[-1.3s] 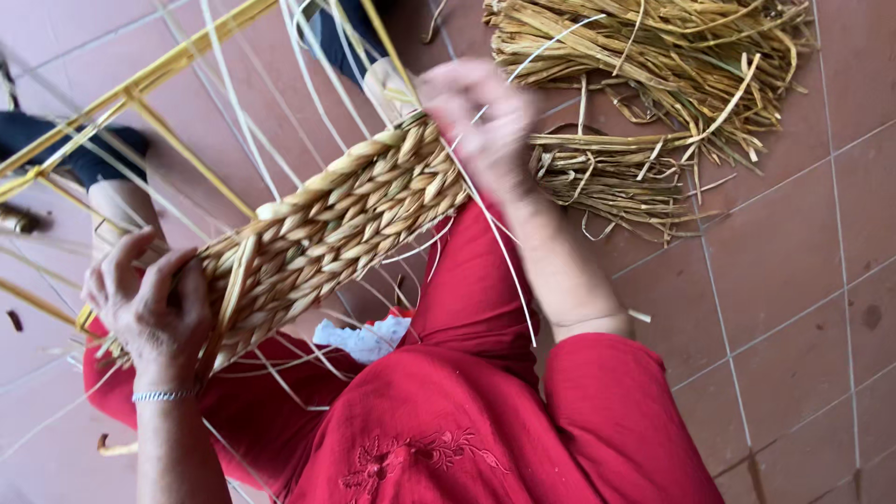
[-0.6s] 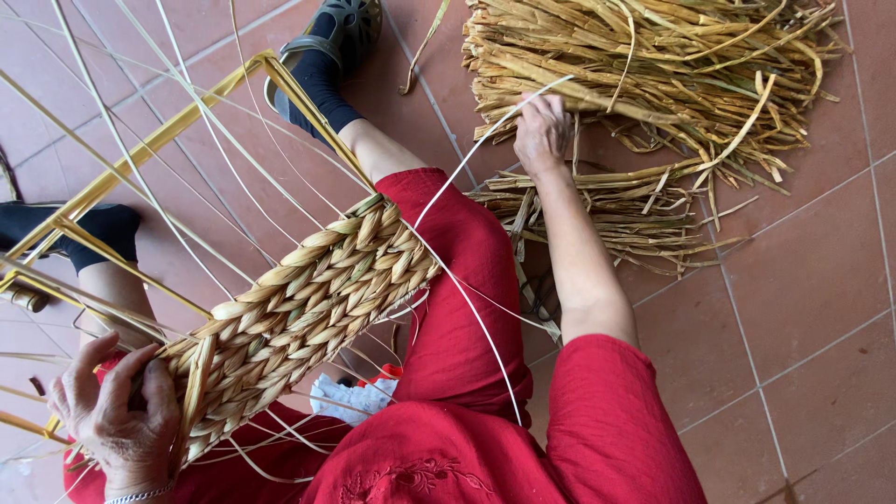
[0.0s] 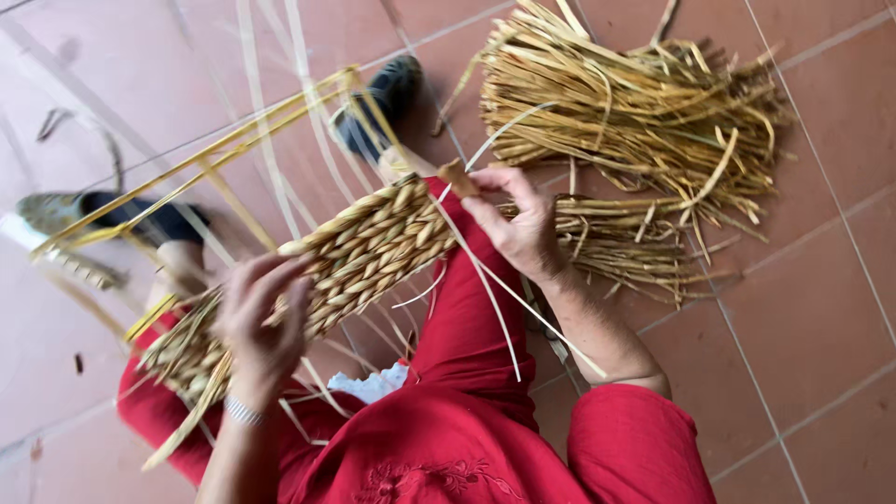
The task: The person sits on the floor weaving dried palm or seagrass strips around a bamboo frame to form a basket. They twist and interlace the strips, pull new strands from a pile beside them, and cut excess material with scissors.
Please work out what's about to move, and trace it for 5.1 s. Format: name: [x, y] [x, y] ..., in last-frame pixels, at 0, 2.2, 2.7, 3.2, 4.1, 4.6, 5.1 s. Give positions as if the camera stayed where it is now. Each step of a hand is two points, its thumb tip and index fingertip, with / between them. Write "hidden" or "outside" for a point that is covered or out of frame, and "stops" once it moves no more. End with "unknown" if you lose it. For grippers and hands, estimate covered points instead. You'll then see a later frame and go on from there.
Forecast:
woven basket on yellow frame: [315, 273] [306, 292] [306, 292] [322, 279] [313, 295] [308, 289] [297, 297]
long dried seagrass strip: [459, 179] outside outside outside [158, 356] [148, 365] [87, 401]
right hand: [473, 199]/[479, 182] [401, 446]/[407, 432] [397, 363]/[389, 347] [312, 227]/[304, 212] [322, 254]/[319, 250] [308, 230]/[293, 211] [297, 260]/[281, 254]

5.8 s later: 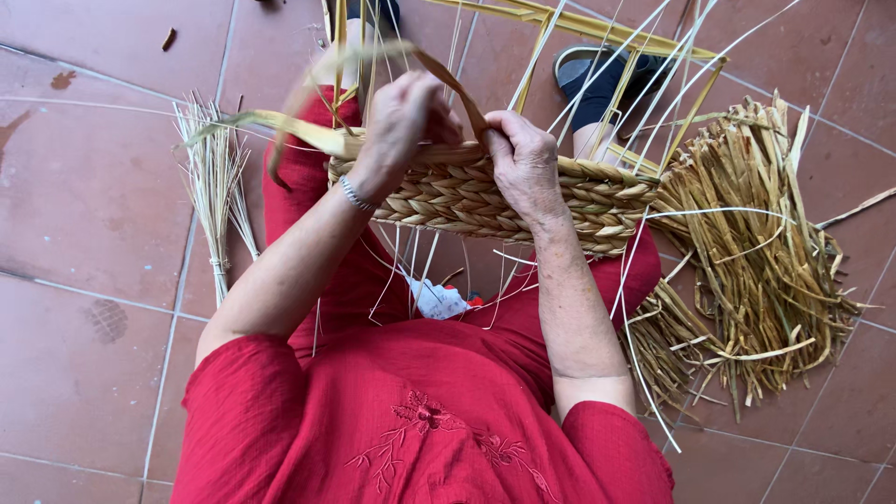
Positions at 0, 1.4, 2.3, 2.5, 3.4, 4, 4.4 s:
long dried seagrass strip: [301, 132] [318, 136] [376, 53] [363, 120] [261, 158] [260, 148] [233, 159]
left hand: [437, 83]/[449, 104] [390, 176]/[397, 159] [406, 69]/[421, 84] [385, 122]/[413, 130] [356, 164]/[336, 150] [391, 181]/[388, 151] [399, 149]/[387, 121]
right hand: [488, 127]/[484, 120] [467, 125]/[455, 109] [469, 125]/[461, 117] [460, 123]/[457, 114] [456, 122]/[461, 130] [445, 126]/[429, 115] [437, 158]/[428, 131]

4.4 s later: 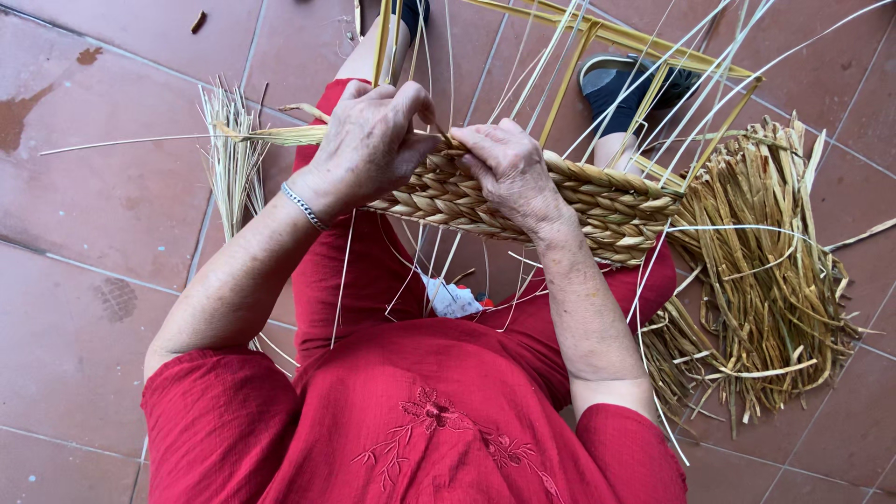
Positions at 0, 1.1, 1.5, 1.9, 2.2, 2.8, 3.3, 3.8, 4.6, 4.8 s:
woven basket on yellow frame: [504, 196] [503, 195] [512, 194] [512, 196] [515, 195] [517, 194] stops
long dried seagrass strip: [301, 136] [301, 136] [301, 136] [301, 136] [375, 175] [316, 158] [322, 167] [357, 160] [360, 46] [342, 51]
left hand: [427, 147]/[419, 118] [458, 93]/[456, 84] [432, 159]/[450, 158] [401, 111]/[417, 98] [364, 116]/[322, 41] [415, 163]/[408, 148] [306, 110]/[302, 80] [358, 169]/[330, 163] [456, 88]/[443, 68] [386, 67]/[401, 79]
right hand: [464, 158]/[457, 131] [474, 133]/[474, 123] [463, 130]/[467, 122] [460, 131]/[466, 125] [454, 130]/[459, 128] [460, 121]/[469, 127] [456, 110]/[462, 95] [447, 117]/[444, 104] [461, 120]/[457, 117] [458, 116]/[454, 113]

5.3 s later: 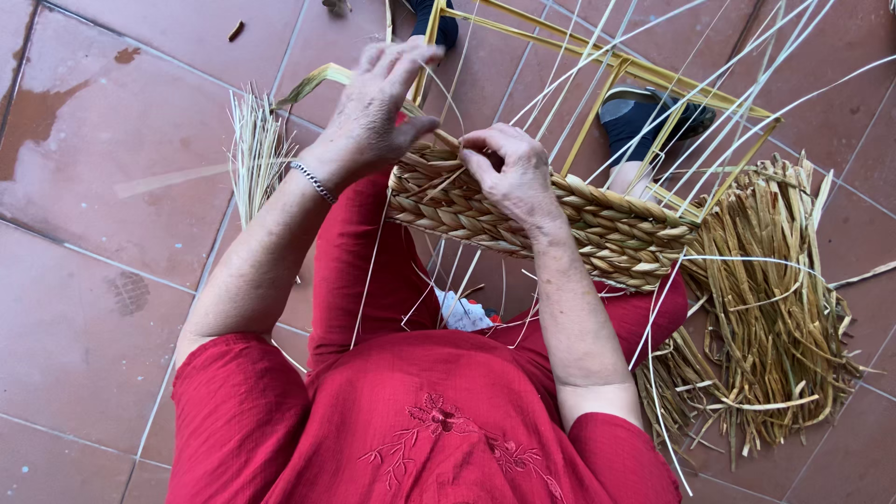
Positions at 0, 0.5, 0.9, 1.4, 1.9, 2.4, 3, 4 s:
woven basket on yellow frame: [539, 213] [539, 211] [541, 211] [539, 209] [538, 212] [536, 210] [525, 209] [398, 193]
long dried seagrass strip: [336, 74] [389, 157] [337, 110] [374, 68] [380, 41] [396, 105] hidden hidden
left hand: [428, 122]/[429, 69] [397, 132]/[372, 115] [424, 170]/[417, 151] [421, 142]/[418, 128] [427, 80]/[429, 83] [407, 124]/[409, 74] [370, 135]/[366, 134] [246, 113]/[236, 112]
right hand: [468, 149]/[469, 141] [476, 133]/[486, 124] [464, 137]/[455, 121] [458, 138]/[459, 131] [463, 136]/[458, 131] [449, 144]/[443, 136] [438, 128]/[442, 124] [671, 255]/[682, 233]

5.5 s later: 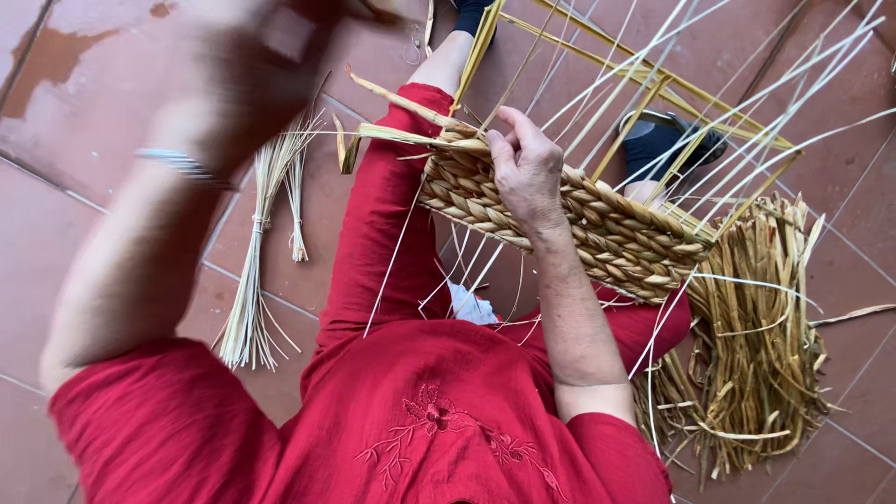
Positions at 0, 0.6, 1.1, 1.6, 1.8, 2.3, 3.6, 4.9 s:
woven basket on yellow frame: [560, 210] [549, 196] [553, 195] [547, 190] [548, 193] [551, 199] [560, 203] [542, 198]
long dried seagrass strip: [381, 14] [334, 80] [330, 68] [320, 87] [322, 83] [328, 103] [304, 128] [266, 107]
left hand: [378, 54]/[365, 38] [483, 147]/[479, 129] [455, 142]/[456, 124] [429, 126]/[421, 115] [445, 90]/[444, 65] [453, 115]/[461, 111] [454, 125]/[461, 121] [409, 55]/[399, 64]
right hand: [494, 134]/[502, 112] [490, 166]/[497, 157] [492, 126]/[509, 102] [483, 130]/[478, 110] [475, 131]/[477, 116] [475, 119]/[484, 105] [504, 105]/[511, 66] [519, 103]/[526, 92]

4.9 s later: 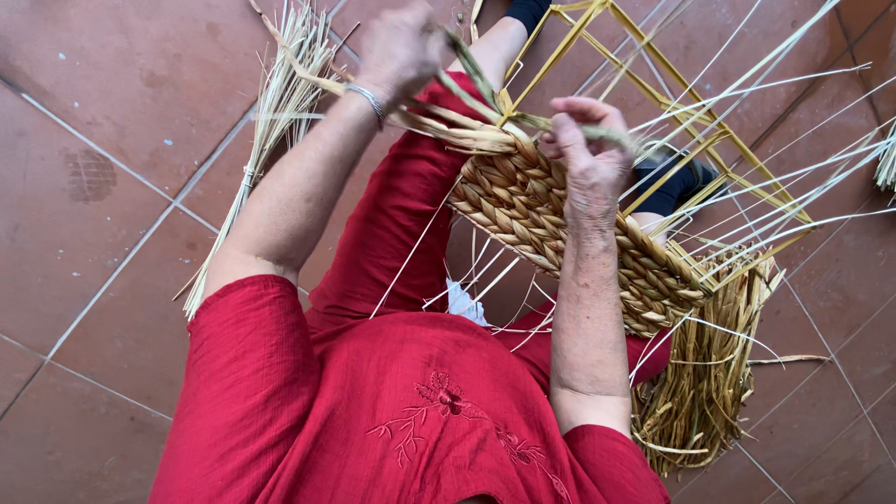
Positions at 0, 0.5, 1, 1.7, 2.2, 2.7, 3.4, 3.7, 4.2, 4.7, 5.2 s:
woven basket on yellow frame: [581, 231] [579, 232] [562, 230] [522, 248] [513, 269] [513, 269] [513, 269] [513, 269] [576, 235] [538, 248] [548, 234]
long dried seagrass strip: [329, 87] [329, 87] [362, 102] [356, 96] [356, 96] [356, 96] [356, 96] [356, 96] [346, 86] [548, 34] [536, 56]
large tied bundle of thin pale reeds: [251, 174] [251, 174] [251, 174] [177, 228] [183, 261] [212, 255] [152, 230] [136, 216] stops
single thin pale reed: hidden hidden hidden hidden hidden [308, 170] [573, 113] [546, 101] [366, 142] [422, 255] [431, 237]
left hand: [452, 30]/[438, 36] [406, 15]/[402, 0] [224, 48]/[203, 48] [203, 202]/[192, 202] [215, 253]/[223, 255] [243, 251]/[250, 243] [229, 188]/[229, 168] [385, 207]/[406, 202] [352, 201]/[368, 184] [448, 157]/[457, 139] [466, 118]/[469, 99]
right hand: [563, 117]/[573, 107] [545, 132]/[550, 119] [516, 133]/[524, 124] [473, 142]/[475, 132] [330, 149]/[327, 116] [352, 150]/[352, 137] [843, 13]/outside outside [448, 108]/[454, 98] [545, 76]/[551, 39] [530, 89]/[543, 26]

